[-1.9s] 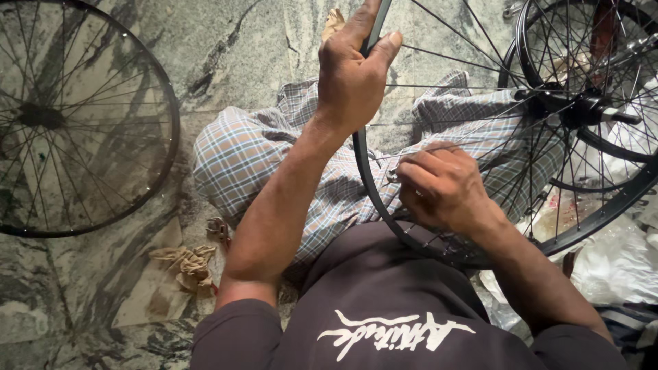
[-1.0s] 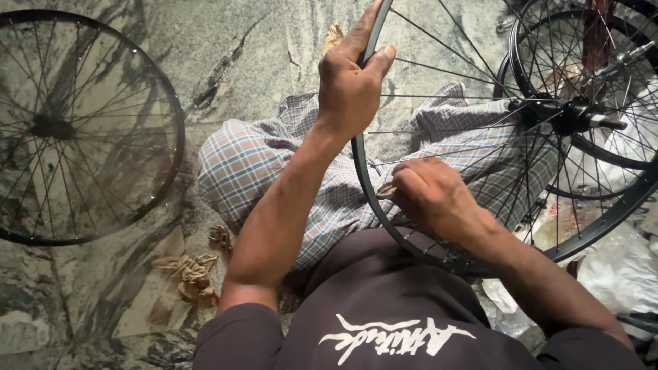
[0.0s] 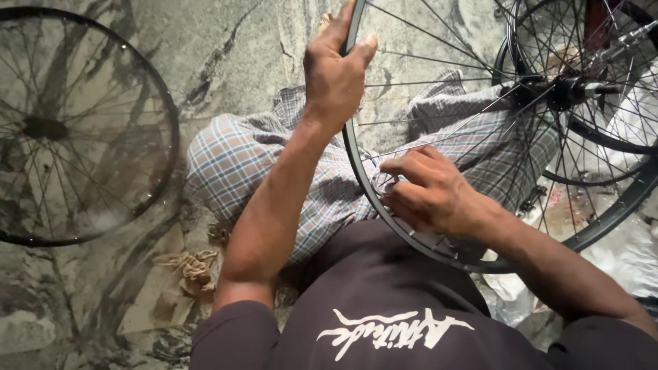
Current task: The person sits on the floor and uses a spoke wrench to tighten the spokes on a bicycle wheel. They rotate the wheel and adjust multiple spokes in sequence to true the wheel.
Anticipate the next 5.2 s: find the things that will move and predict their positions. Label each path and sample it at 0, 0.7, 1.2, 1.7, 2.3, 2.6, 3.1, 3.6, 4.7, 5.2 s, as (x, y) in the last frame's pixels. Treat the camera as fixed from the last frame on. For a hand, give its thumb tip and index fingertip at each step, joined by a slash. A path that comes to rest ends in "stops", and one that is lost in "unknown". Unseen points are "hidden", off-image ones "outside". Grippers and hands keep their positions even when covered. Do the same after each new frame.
small metal ring spoke wrench: (385, 183) (404, 174) (400, 178) (396, 179) (388, 182) (388, 185) (399, 174) (387, 176) (380, 170) (399, 176)
left hand: (374, 33)/outside (372, 33)/outside (374, 32)/outside (374, 34)/outside (372, 41)/outside (375, 39)/outside (374, 19)/outside (374, 21)/outside (382, 24)/outside (383, 30)/outside
right hand: (390, 200)/(398, 190) (404, 187)/(412, 169) (389, 184)/(399, 167) (384, 183)/(394, 168) (384, 190)/(388, 175) (383, 190)/(386, 177) (401, 184)/(408, 172) (393, 193)/(385, 180) (393, 170)/(384, 160) (386, 178)/(388, 160)

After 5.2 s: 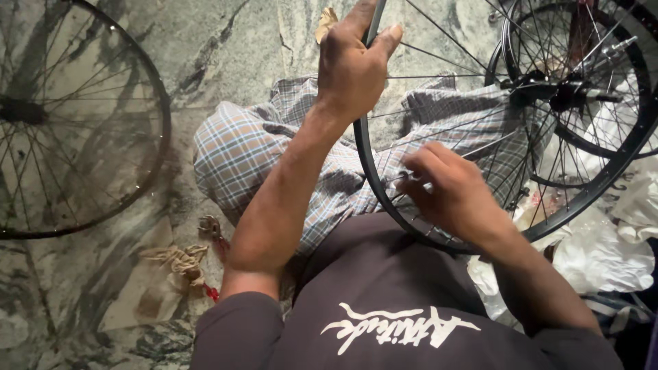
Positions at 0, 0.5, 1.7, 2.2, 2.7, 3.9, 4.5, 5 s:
black spoked bicycle wheel: (555, 94) (566, 98) (570, 92) (564, 97) (561, 96) (560, 94) (561, 98) (564, 101)
small metal ring spoke wrench: (405, 179) (386, 176) (394, 188) (402, 188) (400, 178) (398, 178) (395, 181) (390, 179)
right hand: (391, 180)/(395, 162) (397, 177)/(390, 160) (403, 198)/(398, 181) (402, 194)/(398, 179) (407, 192)/(405, 172) (392, 183)/(402, 172) (400, 188)/(393, 172) (394, 198)/(397, 170)

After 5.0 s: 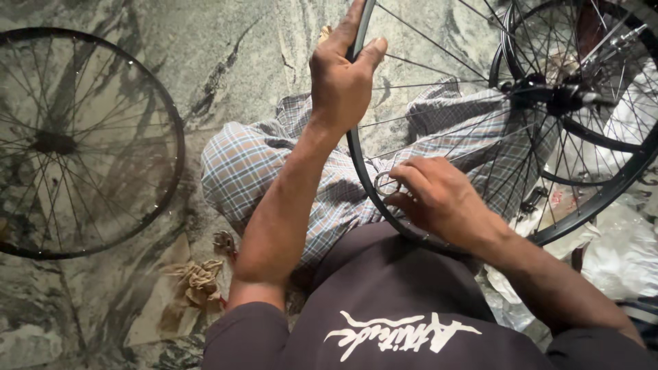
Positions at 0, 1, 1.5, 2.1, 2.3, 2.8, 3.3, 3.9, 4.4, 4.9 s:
small metal ring spoke wrench: (387, 184) (386, 186) (388, 191) (399, 183) (391, 183) (384, 191) (386, 190) (390, 197) (384, 194) (386, 193)
left hand: (384, 44)/outside (378, 52)/(359, 2) (381, 50)/outside (377, 39)/outside (377, 41)/outside (378, 39)/outside (375, 41)/(363, 3) (374, 39)/outside (370, 42)/(361, 3) (375, 45)/(370, 19)
right hand: (392, 203)/(392, 175) (401, 206)/(397, 198) (385, 209)/(370, 181) (408, 191)/(408, 187) (397, 191)/(391, 184) (392, 211)/(385, 199) (381, 193)/(380, 170) (386, 214)/(384, 202) (409, 217)/(401, 203) (405, 217)/(401, 202)

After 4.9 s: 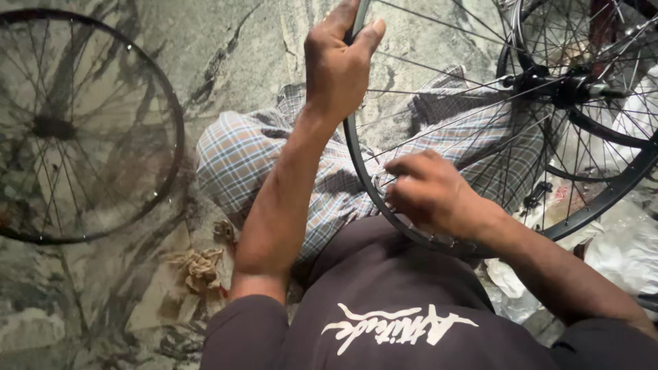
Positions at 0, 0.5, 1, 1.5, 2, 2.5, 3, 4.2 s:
left hand: (376, 35)/(371, 9) (375, 34)/(368, 7) (376, 23)/outside (376, 24)/outside (375, 26)/outside (376, 30)/outside (377, 36)/outside (377, 29)/outside
right hand: (404, 207)/(400, 191) (392, 201)/(391, 189) (392, 189)/(401, 176) (384, 188)/(396, 177) (392, 186)/(386, 175) (390, 199)/(386, 172) (397, 206)/(397, 192) (394, 176)/(377, 154)

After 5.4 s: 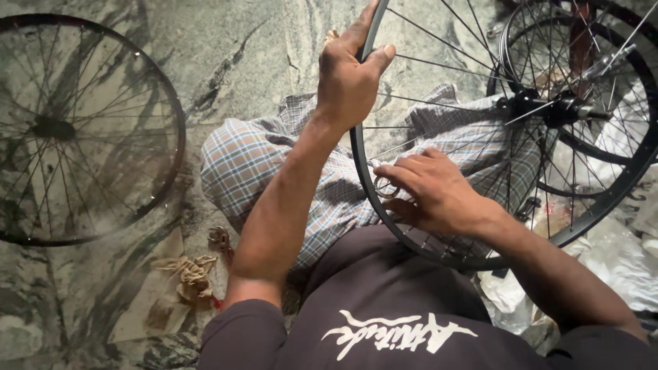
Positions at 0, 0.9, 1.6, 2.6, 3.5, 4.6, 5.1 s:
left hand: (395, 39)/outside (389, 48)/outside (387, 46)/outside (389, 46)/(375, 0) (390, 46)/(372, 0) (385, 48)/outside (377, 50)/(362, 4)
right hand: (392, 204)/(381, 173) (393, 201)/(385, 172) (382, 177)/(381, 162) (384, 187)/(390, 176) (389, 199)/(379, 181) (393, 211)/(386, 197) (391, 200)/(372, 174)

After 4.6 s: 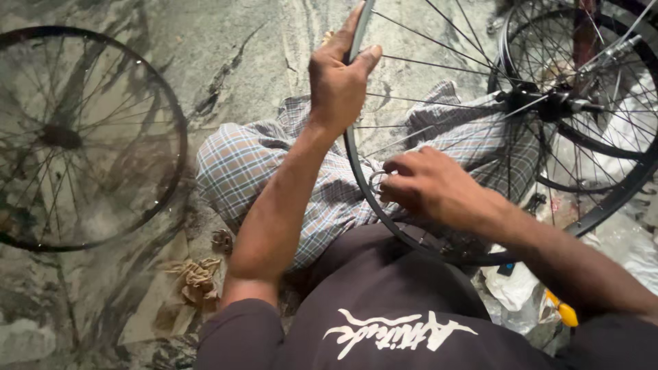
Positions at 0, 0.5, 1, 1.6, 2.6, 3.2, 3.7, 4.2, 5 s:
small metal ring spoke wrench: (378, 183) (375, 184) (393, 176) (373, 172) (367, 182) (375, 183) (380, 185) (376, 184) (382, 179)
left hand: (380, 46)/outside (372, 49)/(356, 3) (373, 50)/(356, 5) (372, 56)/(354, 11) (366, 56)/(352, 16) (365, 60)/(350, 19) (365, 59)/(350, 19) (371, 56)/(355, 14) (387, 52)/(372, 8)
right hand: (392, 208)/(385, 194) (390, 198)/(371, 172) (393, 190)/(397, 180) (377, 188)/(371, 176) (380, 192)/(370, 172) (379, 193)/(375, 167) (374, 193)/(375, 168) (378, 198)/(372, 176) (392, 196)/(391, 187)

